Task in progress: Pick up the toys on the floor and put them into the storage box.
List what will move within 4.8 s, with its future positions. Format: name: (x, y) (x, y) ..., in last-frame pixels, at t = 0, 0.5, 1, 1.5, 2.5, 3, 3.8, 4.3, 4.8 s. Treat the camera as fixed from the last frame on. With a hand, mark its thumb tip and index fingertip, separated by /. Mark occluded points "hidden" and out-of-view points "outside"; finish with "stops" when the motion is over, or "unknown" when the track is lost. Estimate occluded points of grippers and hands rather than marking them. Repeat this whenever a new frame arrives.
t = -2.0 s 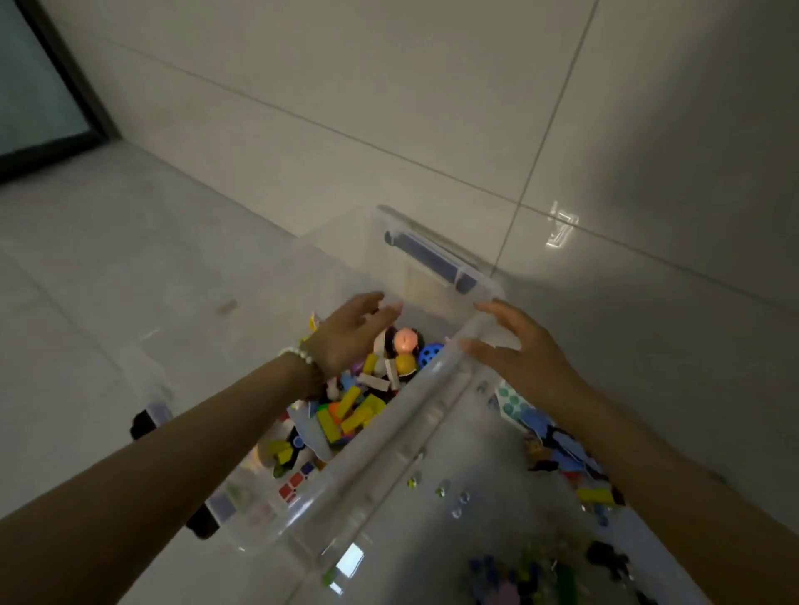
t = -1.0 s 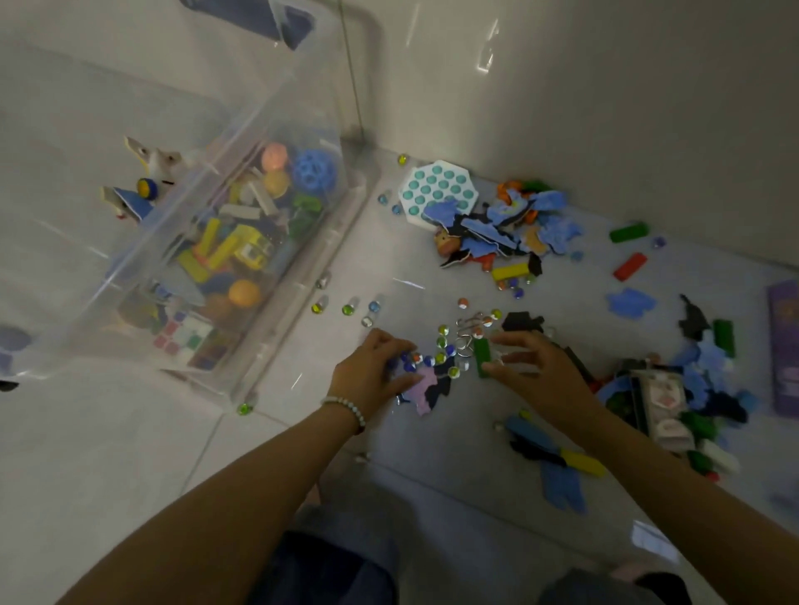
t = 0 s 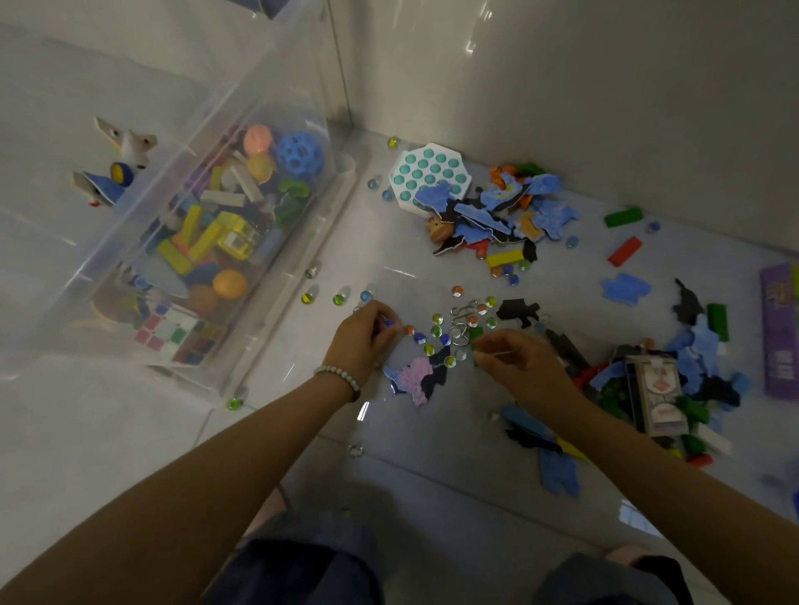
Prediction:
handful of glass marbles: (385, 324) (297, 425) (279, 502) (283, 487) (170, 442) (196, 424) (290, 353) (298, 339) (284, 336)
left hand: (395, 317)/(391, 314) (307, 405)/(313, 416) (285, 461)/(302, 485) (282, 452)/(309, 458) (167, 396)/(185, 432) (188, 377)/(214, 402) (288, 313)/(306, 327) (292, 304)/(321, 317) (279, 306)/(293, 314)
right hand: (475, 351)/(471, 342) (357, 465)/(362, 422) (335, 527)/(333, 495) (275, 490)/(282, 468) (222, 409)/(242, 394) (257, 360)/(264, 363) (349, 317)/(353, 291) (355, 296)/(362, 291) (320, 296)/(326, 280)

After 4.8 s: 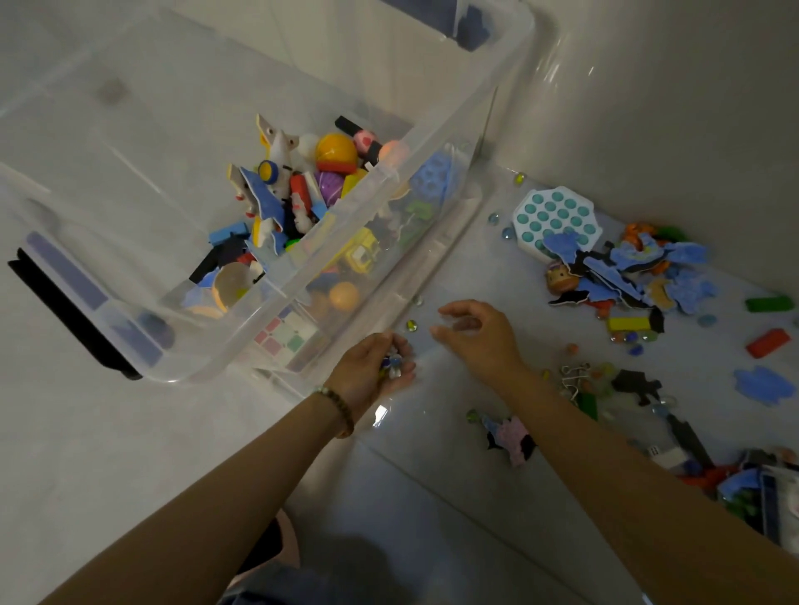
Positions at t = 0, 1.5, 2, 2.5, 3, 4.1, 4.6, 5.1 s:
handful of glass marbles: (392, 363) (316, 397) (268, 425) (402, 407) (415, 395) hidden hidden hidden
yellow glass marble: (411, 326) (411, 326) (359, 427) hidden hidden hidden hidden hidden
left hand: (390, 330)/(405, 342) (318, 365)/(330, 378) (292, 398)/(304, 414) (400, 353)/(429, 384) (417, 351)/(430, 376) (255, 191)/(267, 193) (384, 95)/(395, 72) (463, 424)/(456, 385)
right hand: (430, 326)/(438, 311) (382, 405)/(391, 381) (349, 438)/(351, 426) (406, 397)/(415, 372) (479, 380)/(484, 359) (272, 156)/(257, 161) (503, 136)/(509, 67) (562, 421)/(562, 381)

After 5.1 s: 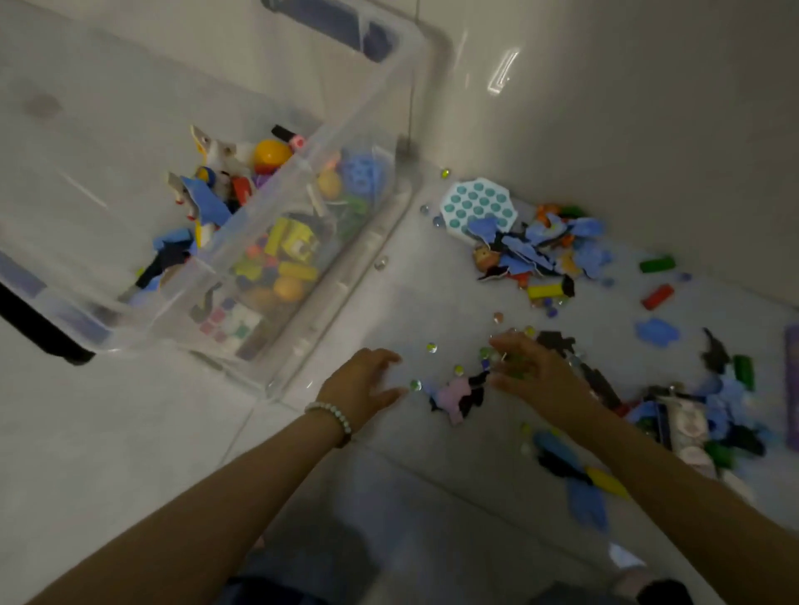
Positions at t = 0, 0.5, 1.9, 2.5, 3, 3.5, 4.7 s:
handful of mixed marbles: (416, 385) (404, 372) (439, 342) (437, 366) (419, 358) (411, 361) (443, 331)
left hand: (406, 392)/(399, 360) (416, 374)/(409, 366) (440, 311)/(456, 325) (440, 333)/(461, 352) (420, 326)/(432, 343) (411, 327)/(432, 340) (446, 299)/(457, 314)
right hand: (488, 377)/(487, 343) (485, 373)/(484, 350) (525, 342)/(527, 329) (498, 370)/(504, 359) (475, 365)/(475, 338) (469, 337)/(469, 325) (512, 339)/(518, 314)

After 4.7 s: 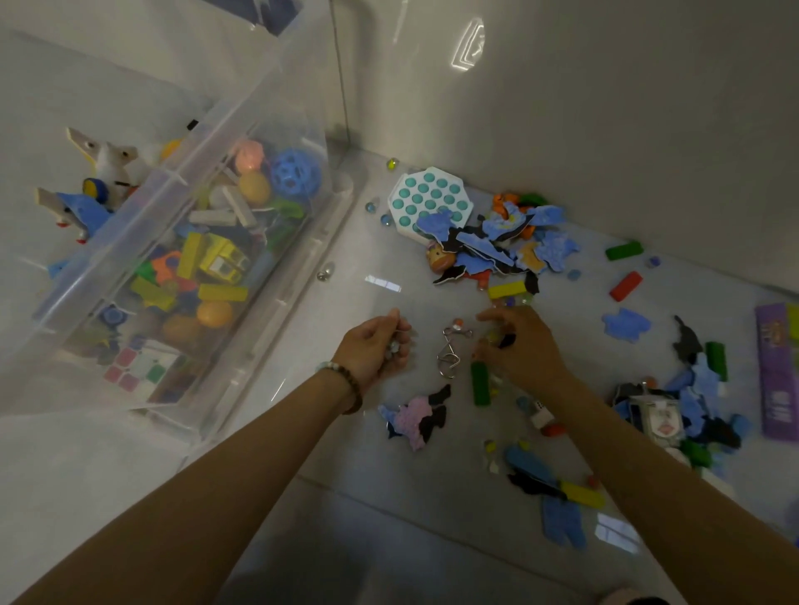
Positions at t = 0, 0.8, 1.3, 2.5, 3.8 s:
handful of mixed marbles: (395, 347) (419, 346) (402, 359) (445, 449) (403, 454)
left hand: (396, 309)/(409, 326) (413, 308)/(451, 317) (406, 323)/(423, 337) (458, 423)/(475, 431) (410, 419)/(426, 427)
right hand: (474, 345)/(479, 317) (431, 325)/(429, 313) (456, 319)/(456, 309) (523, 403)/(513, 407) (479, 433)/(489, 422)

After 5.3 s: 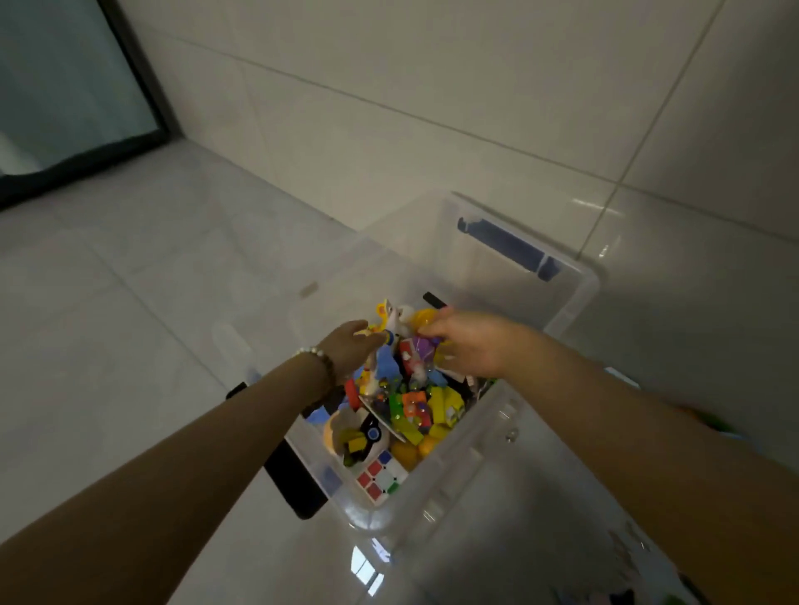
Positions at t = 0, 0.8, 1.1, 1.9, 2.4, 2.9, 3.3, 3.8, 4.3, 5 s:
handful of colored marbles: hidden outside outside outside outside outside outside outside (688, 585) (659, 522)
left hand: (386, 331)/(368, 321) (632, 600)/(618, 569) outside outside outside (671, 577)/outside (669, 576)/outside (658, 545)/(669, 584) (682, 540)/(687, 577) (645, 486)/(666, 513)
right hand: (411, 332)/(404, 324) (689, 590)/(688, 563) outside/(689, 602) outside outside outside outside/(705, 601) outside/(699, 600) (739, 593)/(744, 583) (694, 525)/(711, 519)

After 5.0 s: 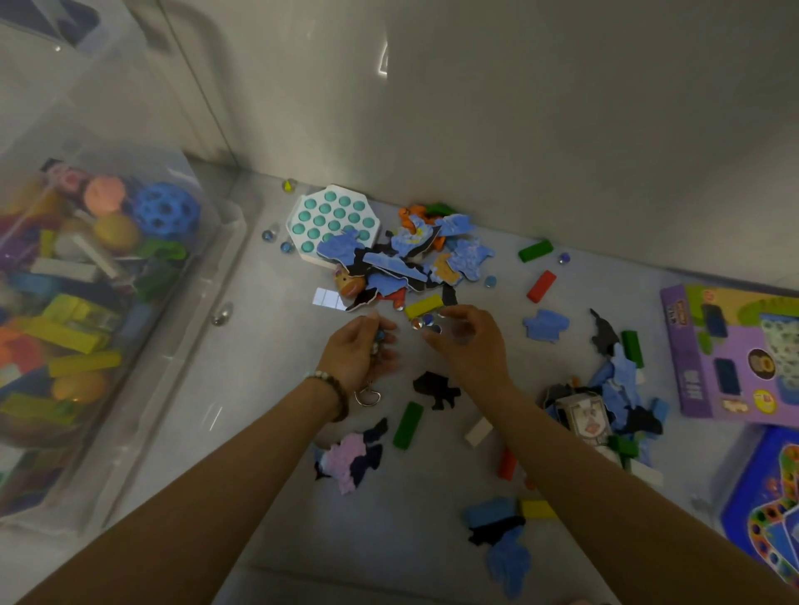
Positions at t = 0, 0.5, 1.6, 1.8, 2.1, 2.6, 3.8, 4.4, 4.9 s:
handful of colored marbles: (377, 343) (358, 347) (317, 349) (299, 352) (244, 366) (186, 366) (223, 310) (219, 307) (207, 307)
small bunch of pale blue marbles: (286, 247) (286, 247) (286, 247) (286, 247) (286, 247) (286, 247) (288, 249) (296, 239) (275, 233)
left hand: (371, 310)/(395, 327) (355, 312)/(377, 326) (314, 312)/(330, 326) (295, 314)/(312, 329) (240, 324)/(259, 340) (174, 322)/(197, 334) (209, 264)/(231, 279) (203, 262)/(228, 273) (194, 264)/(214, 272)
right hand: (423, 326)/(440, 312) (411, 317)/(419, 308) (416, 341)/(414, 329) (363, 306)/(359, 311) (327, 338)/(338, 329) (231, 302)/(233, 298) (278, 246)/(280, 234) (293, 214)/(275, 233) (254, 234)/(270, 231)

